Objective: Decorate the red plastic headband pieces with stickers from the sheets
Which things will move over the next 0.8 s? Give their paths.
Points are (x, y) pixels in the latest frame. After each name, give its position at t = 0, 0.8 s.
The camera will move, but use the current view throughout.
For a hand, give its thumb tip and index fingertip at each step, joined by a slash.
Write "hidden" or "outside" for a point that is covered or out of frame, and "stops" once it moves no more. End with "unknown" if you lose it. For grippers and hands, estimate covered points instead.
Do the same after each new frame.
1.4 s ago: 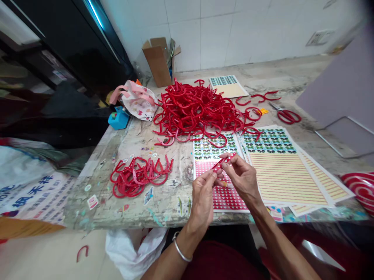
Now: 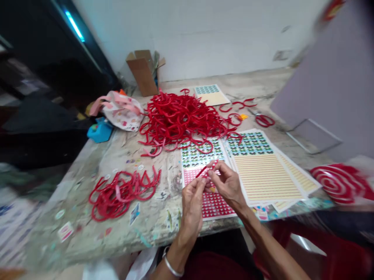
red plastic headband piece: (203, 170) outside
red white-dotted sticker strip: (210, 167) outside
left hand: (209, 178)/(212, 180) outside
right hand: (211, 171)/(213, 174) outside

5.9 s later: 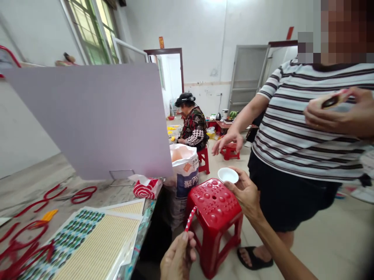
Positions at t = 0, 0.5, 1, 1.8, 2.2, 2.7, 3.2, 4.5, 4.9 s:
red plastic headband piece: (191, 220) (173, 228) (152, 238) hidden hidden hidden hidden hidden hidden
red white-dotted sticker strip: (191, 217) (174, 225) (153, 235) hidden hidden hidden outside outside outside
small white teacup: (228, 177) (234, 167) (219, 144) hidden hidden hidden hidden hidden hidden
right hand: (225, 181)/(230, 169) (229, 170)/(232, 165) (189, 194)/(187, 192) unknown

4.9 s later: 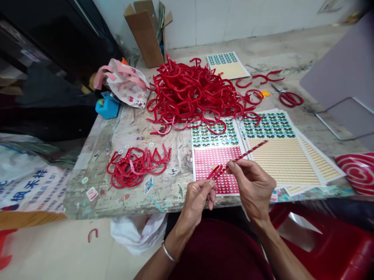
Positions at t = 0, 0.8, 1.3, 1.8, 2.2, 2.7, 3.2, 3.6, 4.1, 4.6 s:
red plastic headband piece: (215, 172) (218, 172) (215, 170) (213, 168) (212, 170) (217, 178) (222, 172) (219, 175) (218, 175) (221, 180)
red white-dotted sticker strip: (245, 153) (235, 154) (233, 154) (234, 157) (225, 160) (222, 176) (223, 172) (222, 175) (221, 176) (224, 178)
left hand: (213, 180)/(220, 189) (215, 185)/(221, 194) (224, 183)/(232, 187) (219, 180)/(225, 186) (215, 183)/(218, 196) (219, 182)/(224, 180) (219, 191)/(224, 186) (217, 190)/(221, 191) (217, 189)/(217, 191) (213, 182)/(217, 190)
right hand: (231, 166)/(232, 164) (229, 162)/(229, 162) (225, 170)/(226, 169) (221, 173)/(220, 169) (221, 168)/(221, 166) (220, 178)/(220, 170) (218, 184)/(220, 162) (217, 184)/(220, 167) (216, 184)/(221, 173) (219, 181)/(222, 172)

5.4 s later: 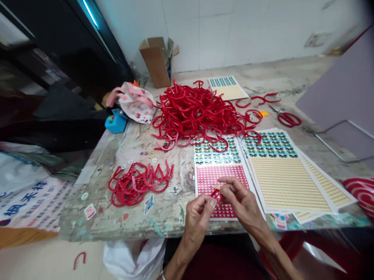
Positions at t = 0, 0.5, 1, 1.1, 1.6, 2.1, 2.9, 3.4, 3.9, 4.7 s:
red plastic headband piece: (216, 194) (164, 172) hidden hidden hidden hidden hidden hidden hidden hidden
red plastic headband piece: (219, 146) (213, 146) (228, 166) (229, 170) (206, 168) (191, 160) (192, 154) (193, 154) (199, 155) (202, 155)
red white-dotted sticker strip: hidden hidden hidden hidden hidden hidden hidden (200, 166) (213, 152) (209, 159)
small yellow-handled knife: (219, 187) (219, 187) (219, 187) (219, 187) (219, 187) (218, 178) (210, 167) (206, 162) (235, 133) (223, 162)
left hand: (214, 200)/(216, 212) (170, 182)/(173, 180) (197, 173)/(202, 169) (206, 178)/(213, 174) (201, 183)/(205, 183) (193, 172)/(195, 172) (194, 166)/(196, 166) (195, 166)/(197, 166) (200, 171)/(203, 167) (199, 167)/(204, 169)
right hand: (220, 192)/(219, 182) (212, 153)/(212, 149) (230, 153)/(227, 158) (229, 158)/(228, 166) (226, 164)/(224, 167) (219, 179)/(217, 181) (203, 163)/(203, 165) (201, 165)/(203, 165) (223, 135)/(227, 134) (216, 166)/(219, 164)

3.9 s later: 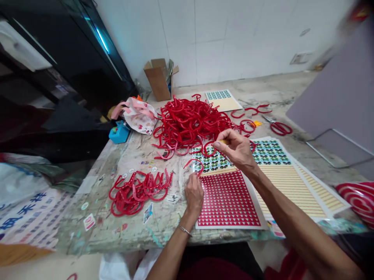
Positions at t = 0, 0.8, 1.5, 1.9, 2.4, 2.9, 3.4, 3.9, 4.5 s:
red plastic headband piece: (197, 163) (196, 161) (199, 162) (198, 172) (201, 179) (203, 181) (201, 179) stops
red white-dotted sticker strip: (207, 159) (203, 165) (210, 177) (221, 175) (212, 172) stops
small yellow-handled knife: (224, 142) (215, 169) (215, 190) (215, 200) stops
left hand: (198, 179)/(201, 175) (194, 172)/(199, 175) (198, 175)/(202, 177) (199, 184)/(201, 183) (204, 189)/(208, 193) (205, 189)/(209, 195) (205, 189)/(209, 194) (206, 190)/(208, 191) (203, 188)/(207, 195)
right hand: (215, 144)/(219, 143) (210, 172)/(213, 170) (216, 187)/(209, 185) (221, 178)/(223, 181) (209, 179)/(212, 181) (209, 182)/(212, 184) (208, 182)/(211, 183) (208, 182)/(211, 184) (207, 183)/(210, 186)

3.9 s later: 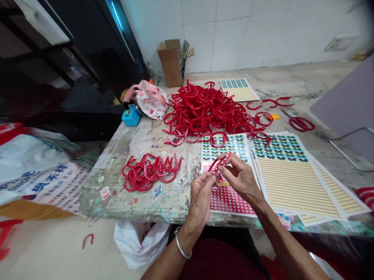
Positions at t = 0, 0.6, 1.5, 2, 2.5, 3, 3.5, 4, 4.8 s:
red plastic headband piece: (215, 163) (211, 164) (215, 169) (220, 173) (220, 176) (227, 182) (225, 181) (227, 182) (233, 185)
red white-dotted sticker strip: (224, 159) (224, 161) (228, 162) (237, 157) (240, 166) (240, 172) (234, 176) (232, 179) (231, 181)
left hand: (217, 175)/(220, 176) (214, 173)/(217, 181) (214, 180)/(216, 185) (224, 183)/(227, 189) (222, 188)/(225, 193) (224, 189)/(230, 200) (225, 186)/(227, 200) (227, 187)/(230, 199) (231, 190)/(232, 204)
right hand: (220, 167)/(223, 170) (218, 169)/(221, 172) (222, 165)/(224, 167) (220, 179)/(221, 176) (224, 176)/(223, 174) (226, 176)/(223, 175) (225, 180)/(224, 187) (226, 182)/(222, 185) (227, 177)/(224, 170)

